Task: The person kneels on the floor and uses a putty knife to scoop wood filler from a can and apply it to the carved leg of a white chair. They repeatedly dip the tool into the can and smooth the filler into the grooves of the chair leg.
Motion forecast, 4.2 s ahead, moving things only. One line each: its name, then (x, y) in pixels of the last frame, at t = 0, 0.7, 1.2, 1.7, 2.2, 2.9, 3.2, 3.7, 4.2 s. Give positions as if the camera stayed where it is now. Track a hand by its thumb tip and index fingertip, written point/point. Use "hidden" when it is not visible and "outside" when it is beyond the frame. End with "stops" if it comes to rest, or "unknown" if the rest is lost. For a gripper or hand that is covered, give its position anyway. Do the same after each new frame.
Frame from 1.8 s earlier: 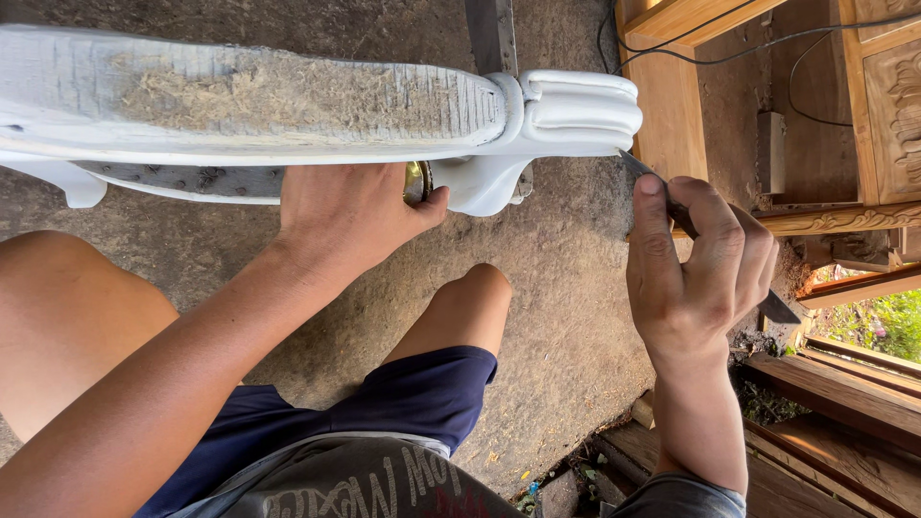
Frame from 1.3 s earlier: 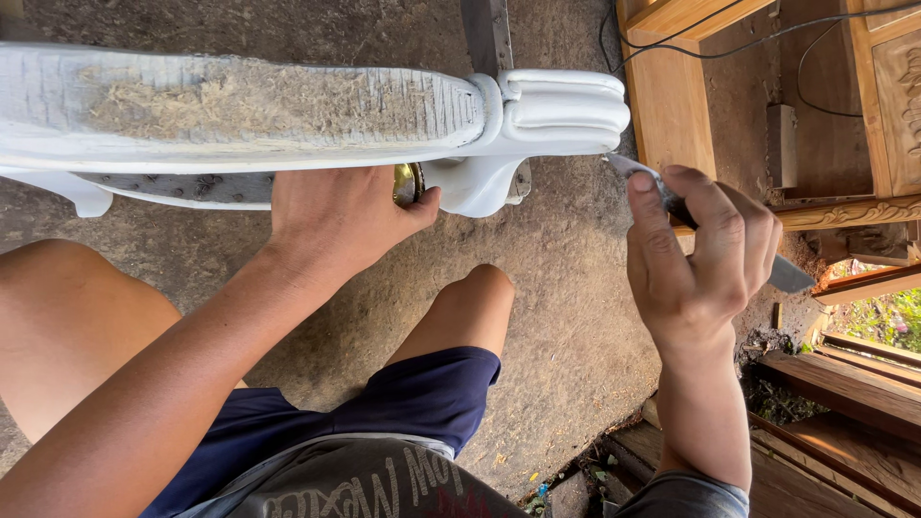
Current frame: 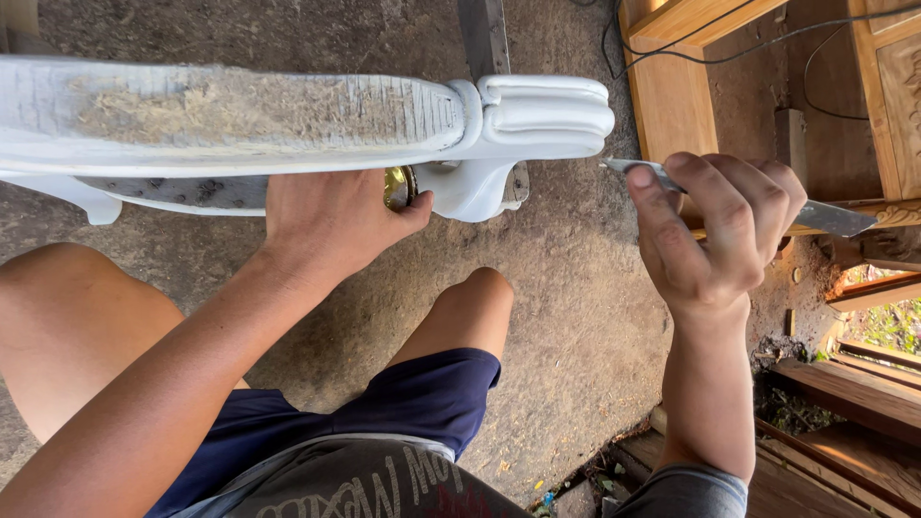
metal putty knife: (731, 193) (730, 184) (700, 156) (694, 122) (735, 132) (716, 129) (722, 133) (703, 153) (654, 138)
round gold can lid: (397, 187) (397, 190) (395, 186) (399, 184) (408, 186) (403, 180) (404, 179) (398, 167) (380, 163)
left hand: (424, 203)/(375, 162) (426, 207)/(376, 156) (430, 207)/(368, 154) (427, 206)/(392, 150) (435, 205)/(407, 153) (433, 206)/(397, 150) (436, 203)/(396, 148) (433, 191)/(362, 140) (417, 185)/(361, 119)
right hand: (638, 181)/(635, 174) (630, 177)/(624, 167) (649, 168)/(641, 156) (623, 139)/(633, 135) (644, 140)/(652, 131) (639, 142)/(658, 138) (636, 146)/(658, 144) (633, 161)/(642, 145) (603, 138)/(600, 131)

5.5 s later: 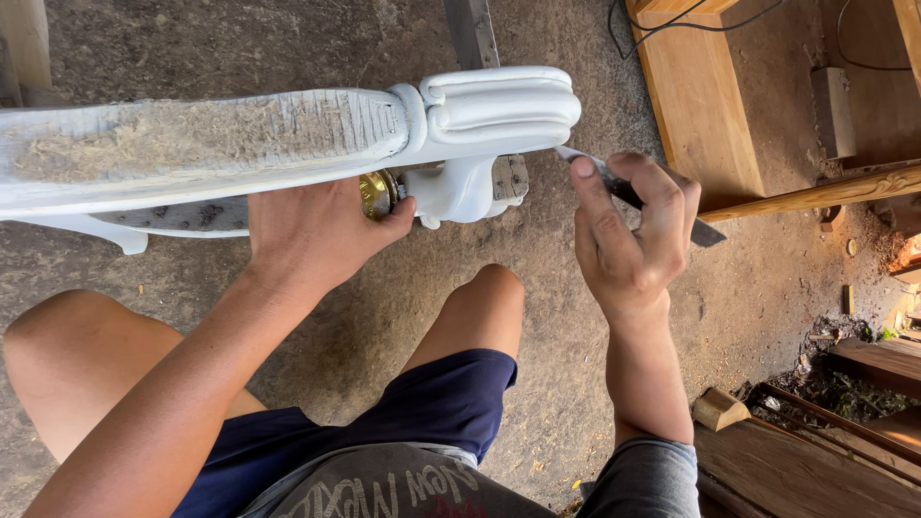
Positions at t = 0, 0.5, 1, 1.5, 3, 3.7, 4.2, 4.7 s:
metal putty knife: (636, 196) (634, 196) (643, 182) (648, 164) (631, 211) (636, 201) (639, 189) (659, 182)
right hand: (594, 177)/(578, 160) (591, 176)/(579, 160) (580, 165)/(577, 156) (592, 165)/(592, 161) (601, 194)/(589, 177) (596, 186)/(589, 163) (600, 188)/(590, 162) (603, 183)/(600, 162)

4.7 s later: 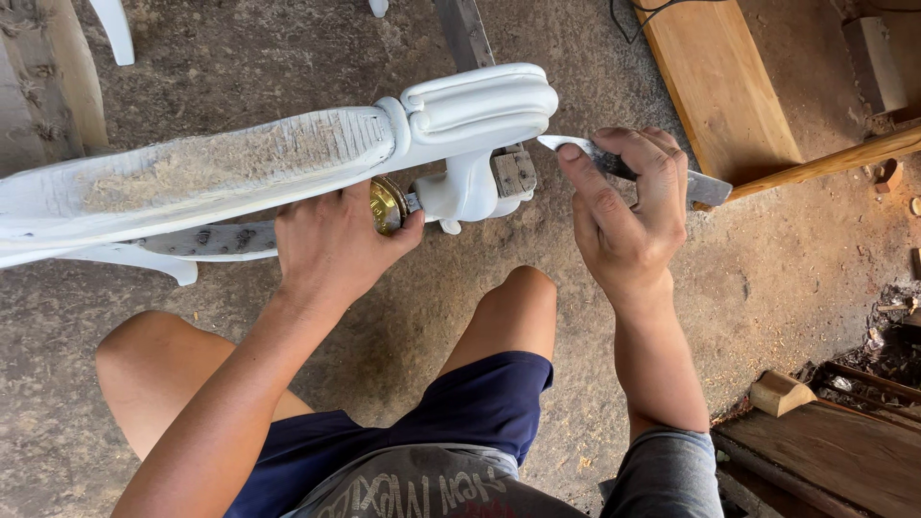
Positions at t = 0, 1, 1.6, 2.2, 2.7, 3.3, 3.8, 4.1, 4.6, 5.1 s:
metal putty knife: (630, 167) (470, 262) (446, 291) (401, 314) (374, 327) (412, 334) (443, 298) (457, 296) (390, 300) (401, 297)
round gold can lid: (384, 204) (371, 222) (383, 212) (390, 203) (394, 208) (393, 228) (415, 343) (368, 292) (346, 271) (335, 267)
left hand: (417, 216)/(358, 175) (401, 241)/(357, 177) (415, 232)/(362, 158) (420, 219)/(369, 159) (433, 225)/(374, 160) (438, 242)/(385, 197) (414, 370)/(405, 302) (385, 320)/(362, 268) (360, 271)/(339, 251) (333, 252)/(325, 244)
right hand: (581, 174)/(566, 154) (441, 279)/(417, 256) (445, 297)/(440, 288) (404, 318)/(400, 308) (378, 336)/(365, 325) (397, 336)/(389, 330) (438, 292)/(430, 272) (455, 295)/(449, 270) (400, 306)/(387, 295) (410, 305)/(403, 289)

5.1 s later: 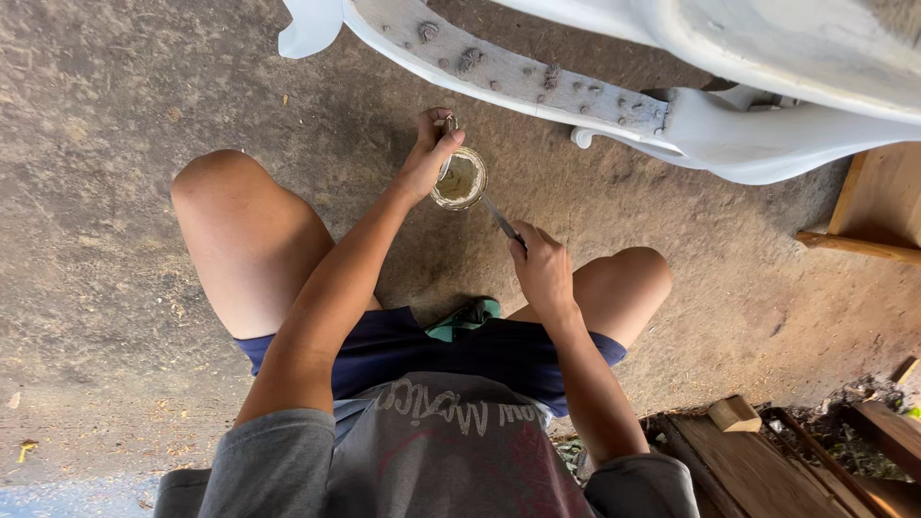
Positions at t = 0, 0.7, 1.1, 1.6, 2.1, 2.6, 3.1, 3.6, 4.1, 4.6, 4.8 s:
metal putty knife: (508, 229) (476, 175) (474, 170) (477, 161) (501, 182) (476, 176) (474, 156) (479, 162) (480, 156) (501, 175) (510, 187)
round gold can lid: (448, 147) (458, 141) (466, 138) (468, 139) (470, 140) (460, 142) (469, 134) stops
left hand: (461, 132)/(449, 111) (456, 120)/(448, 99) (459, 118)/(452, 97) (460, 119)/(451, 97) (461, 118)/(454, 99) (450, 121)/(452, 104) (458, 111)/(455, 94) stops
right hand: (514, 243)/(516, 223) (484, 183)/(484, 173) (479, 175)/(477, 167) (485, 166)/(474, 157) (528, 184)/(524, 177) (492, 185)/(488, 176) (480, 167)/(474, 161) (483, 170)/(474, 161) (490, 163)/(480, 159) (524, 173)/(520, 168) (535, 187)/(534, 179)

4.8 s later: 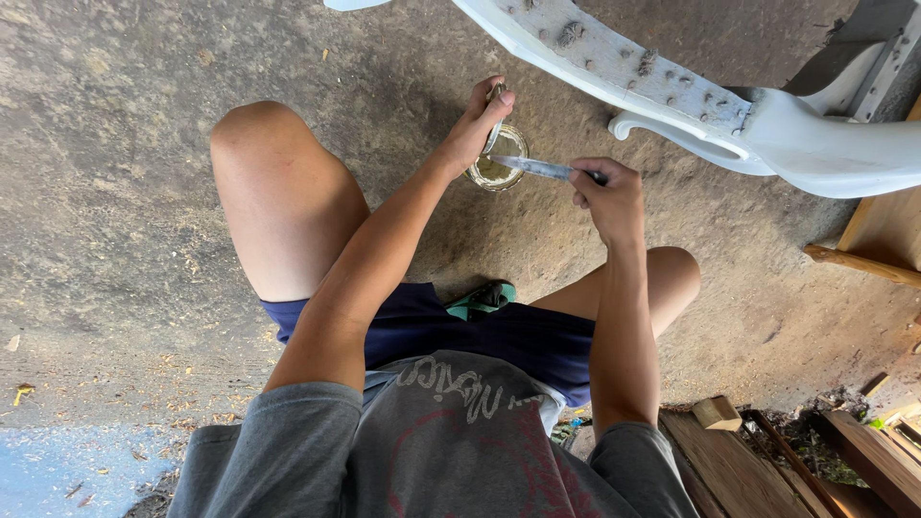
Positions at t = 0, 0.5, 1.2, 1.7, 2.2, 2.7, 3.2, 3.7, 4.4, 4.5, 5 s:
metal putty knife: (547, 170) (639, 214) (647, 260) (667, 266) (696, 301) (662, 298) (749, 270) (895, 200) outside outside outside
round gold can lid: (495, 118) (477, 150) (461, 170) (454, 161) stops
white carved wooden chair frame: (679, 83) (679, 83) (679, 83) (679, 83) (679, 83) outside outside outside outside outside outside
left hand: (507, 91)/(499, 73) (501, 191)/(509, 121) (474, 218)/(497, 146) (497, 138)/(514, 88) (482, 68)/(508, 45) (490, 31)/outside outside outside outside outside unknown
right hand: (573, 172)/(573, 163) (637, 251)/(635, 232) (615, 272)/(622, 264) (653, 271)/(651, 264) (699, 301)/(684, 282) (664, 296)/(653, 276) (726, 252)/(747, 243) (869, 163)/(906, 158) (903, 181)/outside (916, 178)/outside outside

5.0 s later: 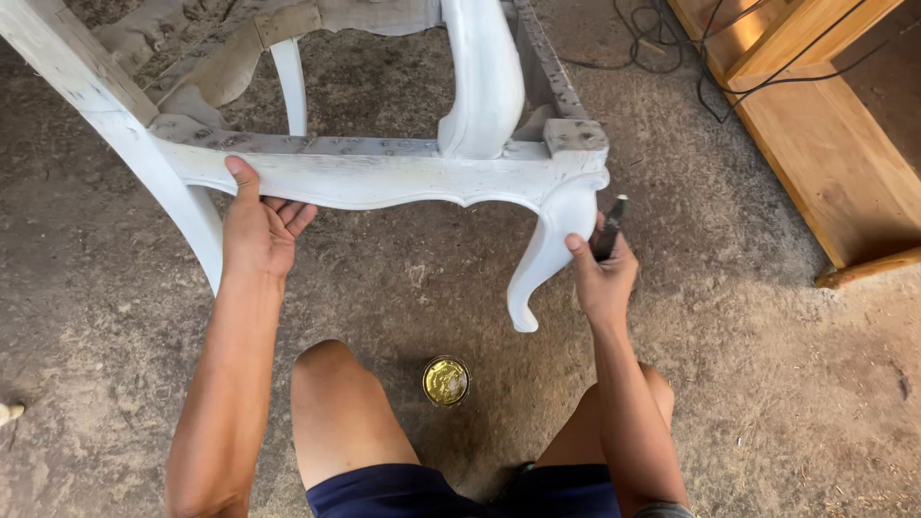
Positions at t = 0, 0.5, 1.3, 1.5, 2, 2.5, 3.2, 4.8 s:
metal putty knife: (609, 230) (638, 218) (578, 274) (503, 235) (462, 242) (509, 244) (630, 157) (623, 184)
white carved wooden chair frame: (367, 144) (368, 143) (331, 108) (351, 111) (343, 103) (363, 95) (382, 113) hidden
left hand: (243, 154)/(291, 155) (269, 176)/(294, 188) (362, 26)/(350, 17) (357, 19)/(345, 14) (337, 28)/(334, 36) (280, 4)/(294, 12) (288, 31)/(287, 47) unknown
right hand: (572, 232)/(590, 210) (590, 220)/(605, 206) (549, 227)/(552, 229) (471, 213)/(490, 199) (434, 227)/(442, 245) (505, 259)/(516, 249) (599, 143)/(617, 141) (562, 158)/(571, 148)

